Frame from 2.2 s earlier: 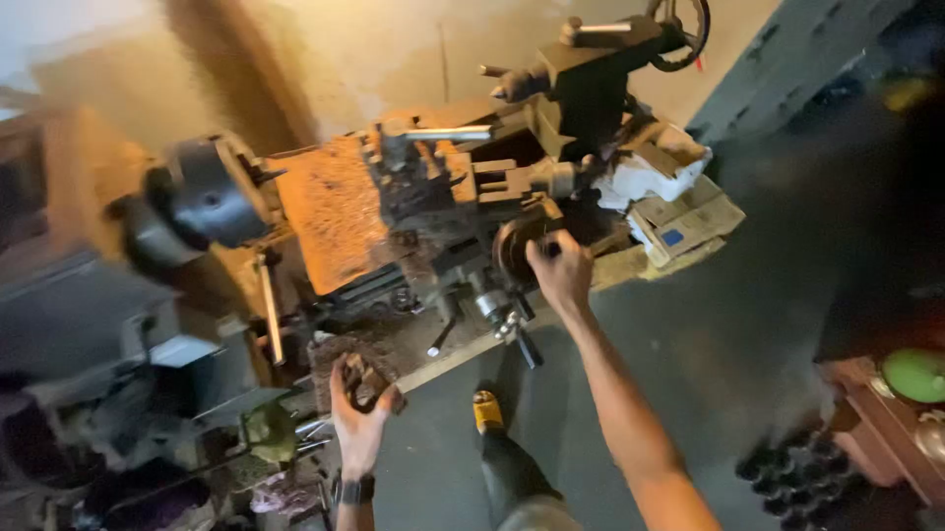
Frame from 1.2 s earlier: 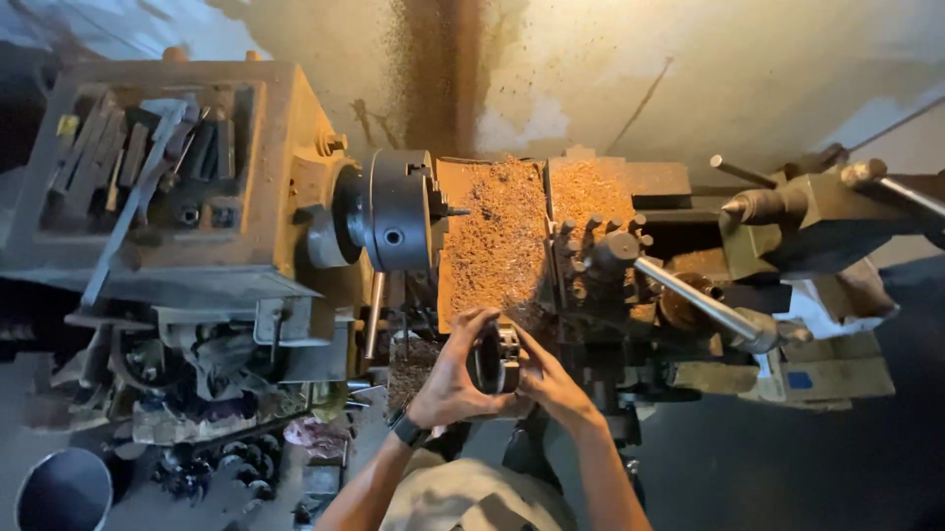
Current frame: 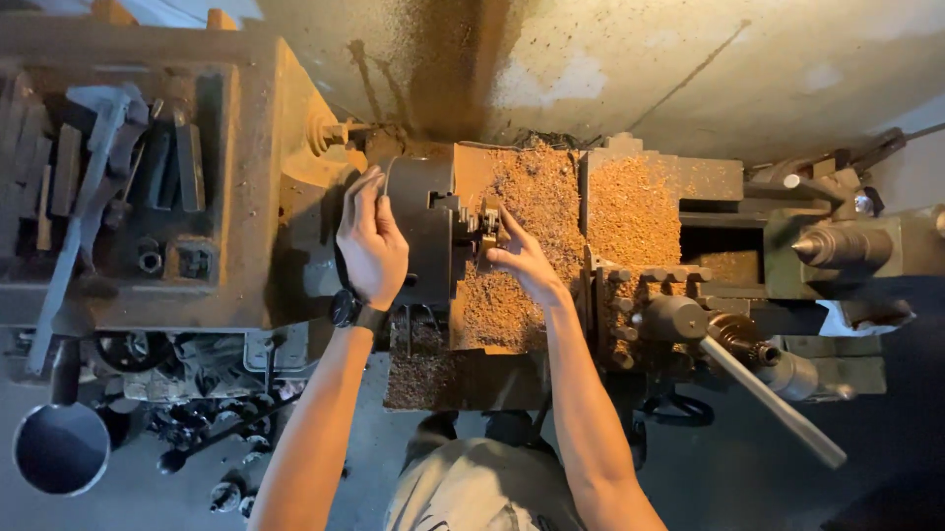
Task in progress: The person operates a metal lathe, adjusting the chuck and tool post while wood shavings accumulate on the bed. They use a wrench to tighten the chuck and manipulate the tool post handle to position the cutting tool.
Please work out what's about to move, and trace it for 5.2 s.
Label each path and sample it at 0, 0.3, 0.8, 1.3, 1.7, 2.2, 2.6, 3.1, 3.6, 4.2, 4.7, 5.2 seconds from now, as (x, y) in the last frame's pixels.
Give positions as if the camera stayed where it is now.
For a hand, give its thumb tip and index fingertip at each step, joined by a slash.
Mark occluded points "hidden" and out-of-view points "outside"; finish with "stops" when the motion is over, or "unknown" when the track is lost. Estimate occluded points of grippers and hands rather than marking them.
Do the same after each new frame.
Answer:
left hand: (381, 195)/(379, 175) (382, 194)/(382, 173) (391, 201)/(385, 172) (383, 186)/(372, 166) (384, 204)/(378, 185) (377, 199)/(367, 178) (376, 198)/(370, 181) (376, 196)/(368, 176) (372, 199)/(364, 181) stops
right hand: (488, 256)/(500, 202) (490, 257)/(492, 204) (491, 171)/(522, 119) (150, 261)/(152, 233) (338, 206)/(346, 193) (497, 229)/(491, 230) (482, 238)/(478, 221) (483, 233)/(481, 236) stops

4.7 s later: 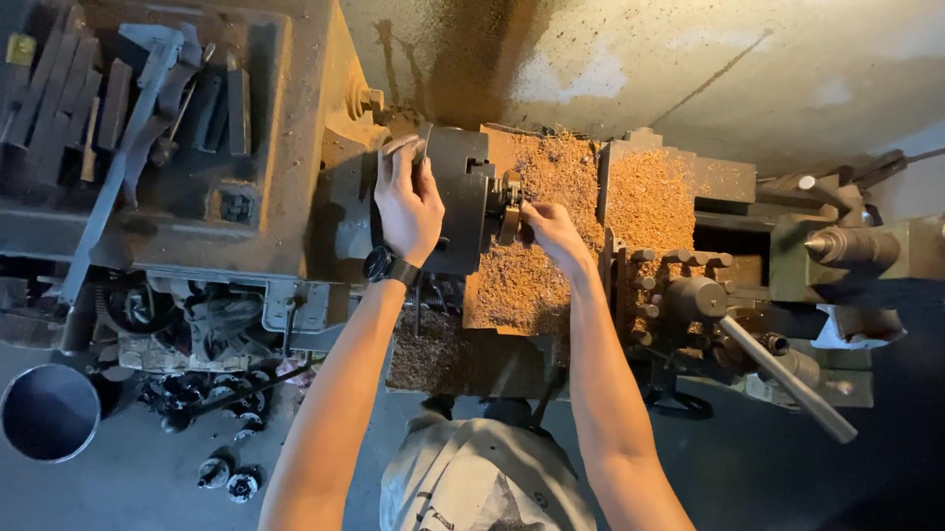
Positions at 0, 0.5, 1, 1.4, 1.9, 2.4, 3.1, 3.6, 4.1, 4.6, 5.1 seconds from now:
round metal clutch plate: (509, 208) (509, 208) (509, 208) (509, 208) (509, 208) (509, 208) (524, 228) (527, 231) (529, 227) (530, 232) (543, 242)
small metal wrench: hidden hidden hidden hidden hidden (459, 380) (493, 252) (501, 260) (491, 251) (497, 251) (448, 354)
left hand: (423, 162)/(417, 141) (423, 157)/(417, 140) (425, 157)/(419, 139) (450, 290)/(446, 286) (480, 293)/(478, 297) (452, 414)/(448, 415) (510, 265)/(520, 189) (516, 262)/(515, 187) (507, 265)/(512, 186) (511, 266)/(511, 188) (512, 265)/(518, 185)
right hand: (521, 207)/(512, 214) (523, 207)/(514, 218) (524, 205)/(517, 208) (522, 208)/(520, 216) (522, 328)/(521, 333) (479, 392)/(471, 382) (512, 258)/(499, 262) (513, 257)/(500, 273) (499, 249)/(490, 264) (509, 254)/(501, 270) (464, 367)/(461, 369)

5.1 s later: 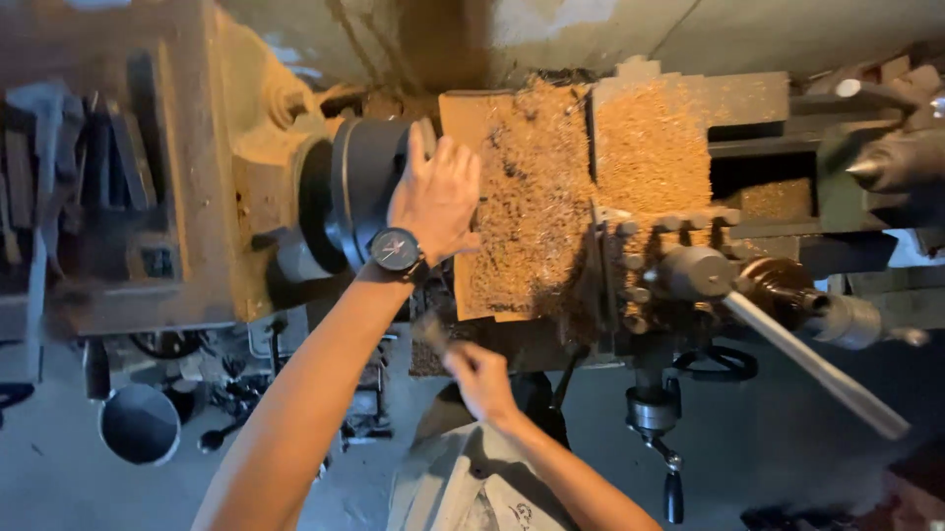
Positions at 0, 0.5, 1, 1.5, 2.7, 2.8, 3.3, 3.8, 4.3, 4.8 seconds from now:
round metal clutch plate: (476, 216) (478, 226) (480, 238) stops
hammer with brown head: hidden hidden hidden hidden (492, 369) (492, 369) (492, 368) (498, 363) (654, 382) hidden
left hand: (477, 244)/(467, 152) (499, 219)/(496, 156) (562, 381)/(563, 343) (597, 417)/(597, 374) (243, 344)/(230, 341) (225, 365)/(217, 342) (355, 336)/(342, 319) (409, 309)/(397, 288) (528, 350)/(522, 331) (498, 313)/(494, 299)
right hand: (456, 353)/(455, 354) (448, 307)/(455, 295) (662, 381)/(665, 365) (665, 356)/(666, 333) (484, 400)/(478, 347) (485, 397)/(480, 346) (480, 390)/(474, 343) (485, 385)/(484, 334) (657, 402)/(668, 373) (695, 305)/(692, 285)

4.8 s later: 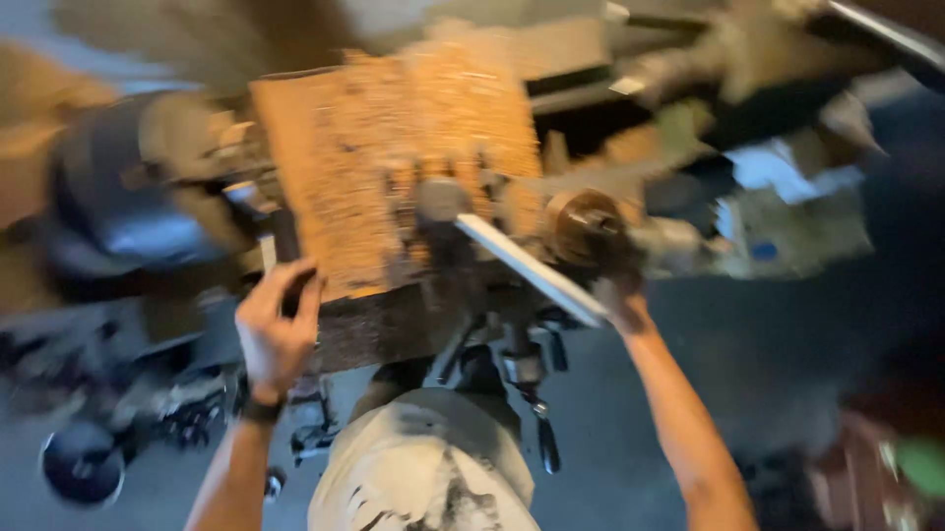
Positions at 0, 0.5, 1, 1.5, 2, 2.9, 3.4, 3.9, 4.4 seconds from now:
round metal clutch plate: (248, 174) (293, 168) (293, 182) (286, 169) (277, 155) stops
dark-handled screwdriver: hidden hidden (349, 351) (335, 349) (57, 329) (70, 281) outside (87, 297) (121, 284)
left hand: (316, 280)/(308, 266) (302, 197)/(271, 110) (303, 212)/(269, 134) (301, 192)/(264, 134) outside outside outside outside outside
right hand: (590, 260)/(584, 240) (555, 358)/(570, 330) (342, 360)/(342, 344) (333, 352)/(329, 345) (67, 330)/(49, 322) (72, 287)/(66, 278) outside (84, 314)/(76, 290) (115, 299)/(103, 276)

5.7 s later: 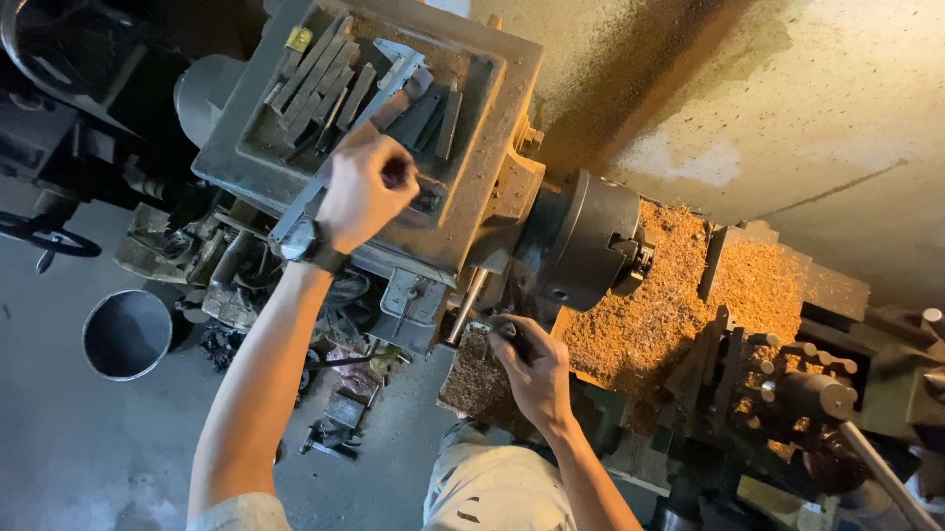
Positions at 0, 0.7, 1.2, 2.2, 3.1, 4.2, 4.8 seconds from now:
dark-handled screwdriver: (499, 329) (496, 329) (502, 332) (667, 389) (658, 391) (697, 302) (678, 299)
left hand: (411, 178)/(405, 170) (418, 207)/(420, 210) (414, 209)/(413, 207) (588, 350)/(593, 343) (613, 369)/(615, 364) (648, 291)/(649, 287) (638, 288)/(640, 281)
right hand: (496, 336)/(494, 320) (494, 339)/(493, 325) (498, 342)/(498, 326) (644, 368)/(640, 367) (636, 375)/(631, 371) (767, 295)/(734, 324) (698, 287)/(674, 313)

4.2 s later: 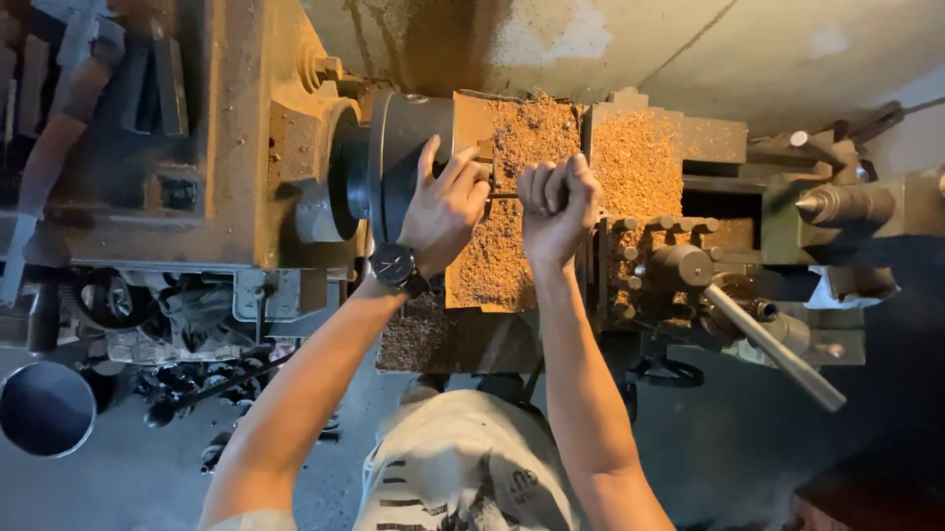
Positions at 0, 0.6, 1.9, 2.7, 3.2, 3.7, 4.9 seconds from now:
dark-handled screwdriver: (517, 193) (495, 195) (508, 167) (494, 176) (494, 188) (493, 187) (460, 252)
left hand: (478, 194)/(478, 189) (472, 193)/(472, 183) (461, 195)/(468, 184) (469, 177)/(474, 170) (478, 180)/(468, 175) (474, 179)/(469, 173) (390, 88)/(383, 92)
right hand: (582, 162)/(563, 205) (505, 176)/(501, 212) (537, 121)/(529, 167) (514, 149)/(507, 188) (507, 170)/(499, 205) (510, 165)/(498, 192) (436, 235)/(456, 233)

